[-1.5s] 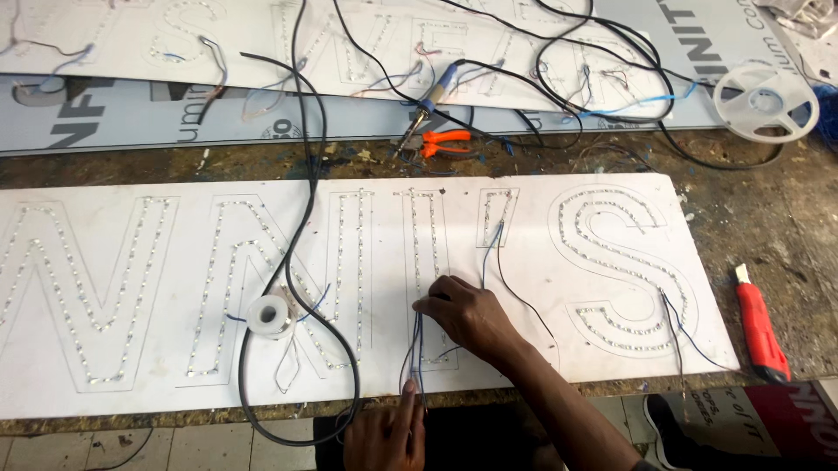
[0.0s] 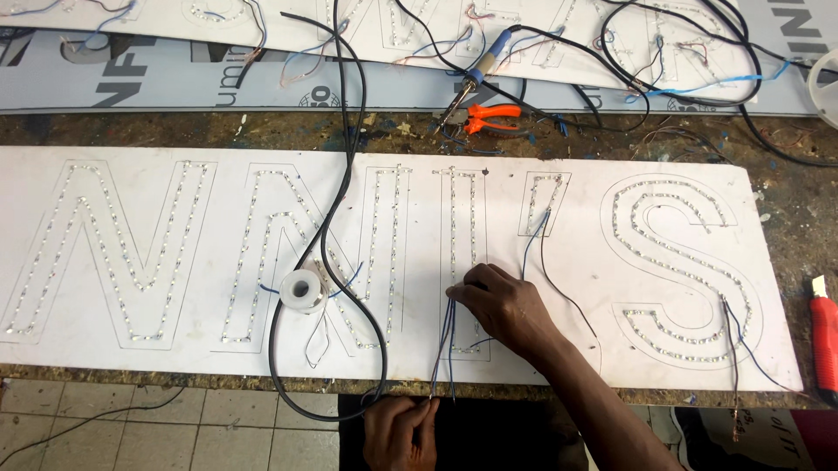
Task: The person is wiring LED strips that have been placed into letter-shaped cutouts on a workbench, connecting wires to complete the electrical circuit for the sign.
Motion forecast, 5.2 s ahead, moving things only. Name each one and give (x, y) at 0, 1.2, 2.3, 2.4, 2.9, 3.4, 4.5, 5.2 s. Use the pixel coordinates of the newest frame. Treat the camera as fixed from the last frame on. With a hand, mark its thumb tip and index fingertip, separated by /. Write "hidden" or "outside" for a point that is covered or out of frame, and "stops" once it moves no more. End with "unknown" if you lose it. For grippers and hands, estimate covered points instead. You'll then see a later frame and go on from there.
thick black cable: (322, 255) (322, 255) (323, 254) (324, 255) (324, 255) (323, 254) (325, 253) (313, 239)
thin blue and black wires: (441, 347) (442, 347) (439, 351) (438, 352) (435, 353) (433, 352) (414, 355) (437, 280)
left hand: (437, 399)/(430, 404) (430, 404)/(428, 414) (411, 404)/(411, 412) (413, 406)/(411, 414) (405, 404)/(406, 410) (405, 410)/(402, 415) (371, 424)/(368, 423) (412, 339)/(410, 331)
right hand: (463, 290)/(455, 294) (463, 290)/(455, 294) (463, 291)/(455, 292) (464, 291)/(455, 293) (464, 290)/(456, 292) (464, 289)/(454, 292) (462, 290)/(455, 286) (500, 305)/(492, 291)

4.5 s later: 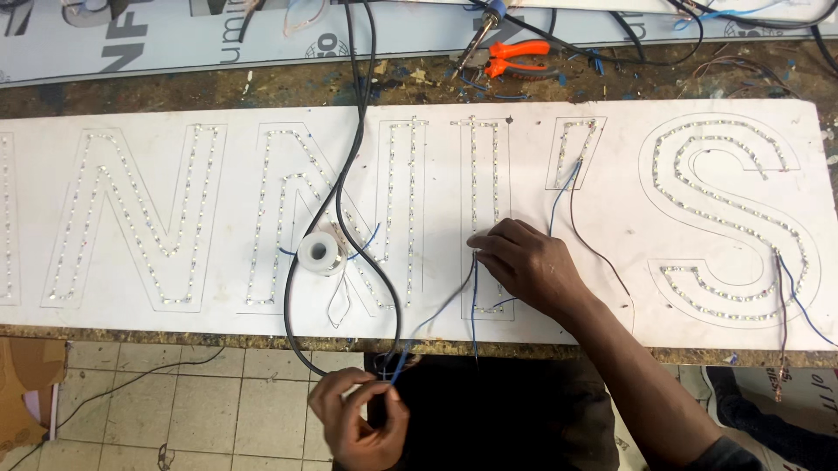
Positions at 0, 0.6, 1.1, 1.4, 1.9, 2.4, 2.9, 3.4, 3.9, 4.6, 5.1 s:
red utility knife: outside outside outside (777, 307) (531, 386) (467, 379) (463, 374) (459, 367) (459, 366) (462, 358) (480, 364)
thick black cable: (339, 216) (326, 201) (332, 196) (329, 199) (327, 202) (323, 203) (324, 205) (321, 203) (323, 205) (340, 196) (364, 193)
thin blue and black wires: (433, 317) (457, 241) (468, 232) (463, 240) (464, 249) (465, 271) (469, 270) (465, 264) (462, 261) (455, 266) (452, 252)
left hand: (392, 383)/(389, 383) (430, 301)/(428, 293) (442, 301)/(442, 294) (449, 307)/(446, 300) (436, 309)/(436, 301) (432, 318)/(434, 313) (439, 319)/(435, 318) (433, 317)/(436, 313) (439, 317)/(436, 317) (453, 328)/(461, 316) (460, 323)/(462, 326)
right hand: (482, 250)/(474, 246) (522, 265)/(514, 250) outside unknown

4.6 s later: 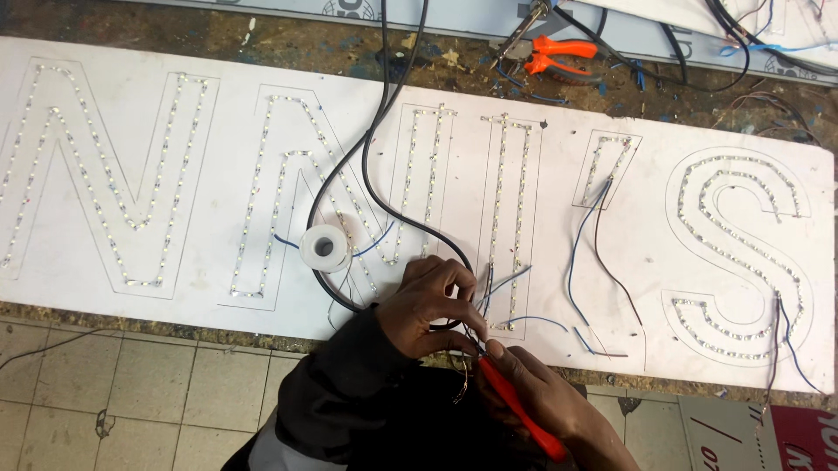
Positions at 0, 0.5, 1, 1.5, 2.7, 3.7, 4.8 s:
red utility knife: (513, 396) (522, 398) (548, 408) (653, 440) (535, 249) (584, 413) (571, 315)
thick black cable: (368, 186) (399, 187) (422, 192) (381, 194) (326, 181) (326, 188) (332, 159)
thin blue and black wires: (500, 285) (501, 270) (510, 288) (519, 305) (501, 207) (520, 265) (515, 266)
left hand: (481, 347)/(490, 335) (493, 345)/(490, 346) (519, 359)/(520, 356) (504, 309)/(498, 306) (449, 263)/(445, 263) (430, 265)/(427, 264) (419, 206)/(418, 193)
right hand: (490, 335)/(500, 400) (509, 353)/(510, 419) (565, 382)/(545, 405) (613, 433)/outside (521, 253)/(530, 239) (541, 398)/(563, 408) (552, 309)/(563, 312)

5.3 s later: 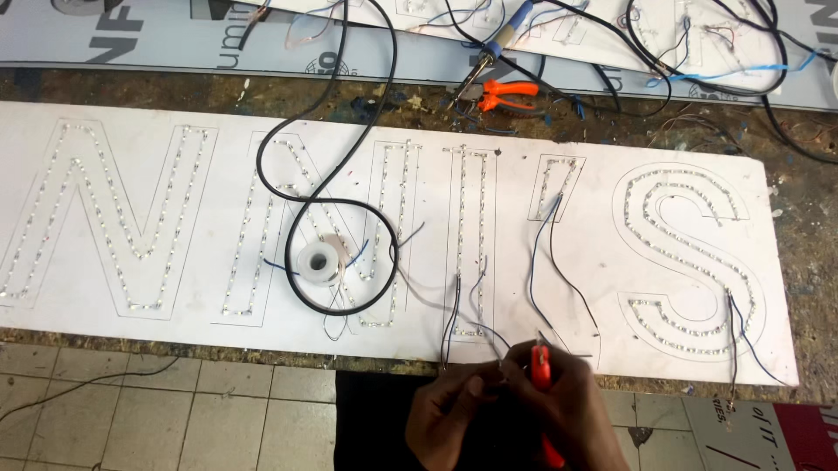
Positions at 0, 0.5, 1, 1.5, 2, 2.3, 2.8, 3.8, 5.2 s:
red utility knife: (541, 386) (519, 414) (514, 417) (508, 429) (494, 455) (484, 458) (507, 423) (430, 317) (436, 319)
thick black cable: (309, 200) (309, 200) (309, 200) (309, 200) (309, 200) (309, 200) (309, 200) (284, 220) (283, 220)
thin blue and black wires: (482, 327) (453, 349) (454, 358) (445, 370) (430, 391) (426, 399) (409, 385) (381, 318) (386, 311)
left hand: (474, 377)/(490, 369) (472, 378)/(474, 374) (469, 376)/(473, 374) (437, 350)/(447, 351) (414, 325)/(427, 322) (405, 325)/(421, 333) (395, 324)/(416, 335) (392, 333)/(414, 342) (396, 330)/(387, 290)
right hand: (507, 369)/(512, 378) (477, 390)/(478, 407) (475, 396)/(477, 415) (462, 433)/(479, 442) (455, 462)/(473, 465) (450, 465)/(473, 467) (480, 440)/(487, 415) (425, 327)/(418, 319) (428, 331)/(420, 320)

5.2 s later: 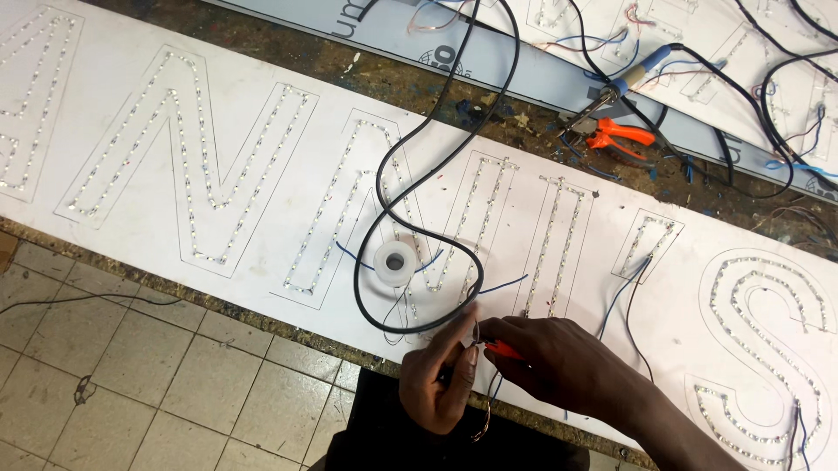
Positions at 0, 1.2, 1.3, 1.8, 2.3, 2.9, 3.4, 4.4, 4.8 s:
red utility knife: (504, 351) (521, 374) (522, 378) (544, 400) (682, 469) (522, 414) (524, 451) (663, 434) (726, 410)
thick black cable: (389, 212) (401, 195) (406, 190) (428, 195) (368, 177) (373, 184) stops
thin blue and black wires: (477, 338) hidden hidden hidden hidden (435, 426) (462, 413) (556, 394) (551, 374)
left hand: (471, 355)/(470, 311) (490, 358)/(489, 349) (496, 360)/(490, 355) (507, 373)/(501, 368) (430, 313)/(440, 305) (426, 351)/(437, 358) (454, 398)/(458, 408) (496, 412)/(495, 431) (408, 366)/(417, 374)
right hand: (494, 361)/(487, 346) (497, 380)/(505, 382) (502, 387)/(507, 384) (526, 405)/(524, 403) (623, 466)/(619, 462) (479, 388)/(468, 363) (475, 415)/(456, 385) (626, 377)/(617, 381) (696, 396)/(700, 387)

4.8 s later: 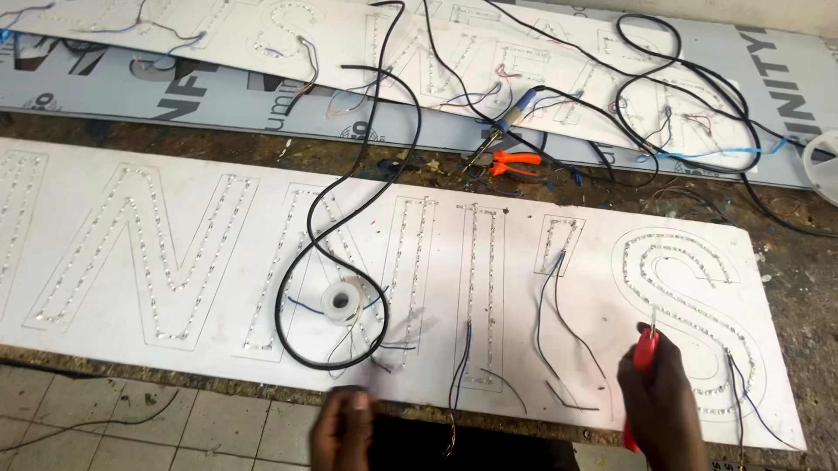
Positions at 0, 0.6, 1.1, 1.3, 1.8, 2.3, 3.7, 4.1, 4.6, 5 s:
red utility knife: (643, 366) (631, 355) (611, 323) (611, 315) (620, 323) (629, 320) (625, 344) stops
thick black cable: (314, 242) (314, 242) (316, 248) (306, 258) (228, 262) (231, 250) (280, 253) stops
thin blue and black wires: (489, 370) (478, 345) (424, 340) (270, 295) (125, 239) (150, 245) (473, 351) (450, 318) hidden hidden
blue-handled soldering iron: (504, 123) (504, 123) (504, 123) (504, 123) (504, 123) (504, 123) (504, 123) (504, 123) (516, 116) (511, 54)
left hand: (367, 399)/(380, 407) (430, 375)/(450, 367) (364, 376)/(381, 376) (295, 360)/(310, 363) (113, 291)/(138, 303) (127, 292)/(153, 301) (463, 396)/(467, 399) (430, 357)/(444, 361) unknown
right hand: (625, 364)/(629, 357) (626, 367)/(643, 346) (605, 325)/(617, 307) (611, 321)/(617, 301) (612, 320)/(620, 302) (611, 318)/(623, 301) (536, 359)/(539, 338) (478, 299)/(473, 297) (521, 123)/(508, 116) (538, 64)/(540, 59)

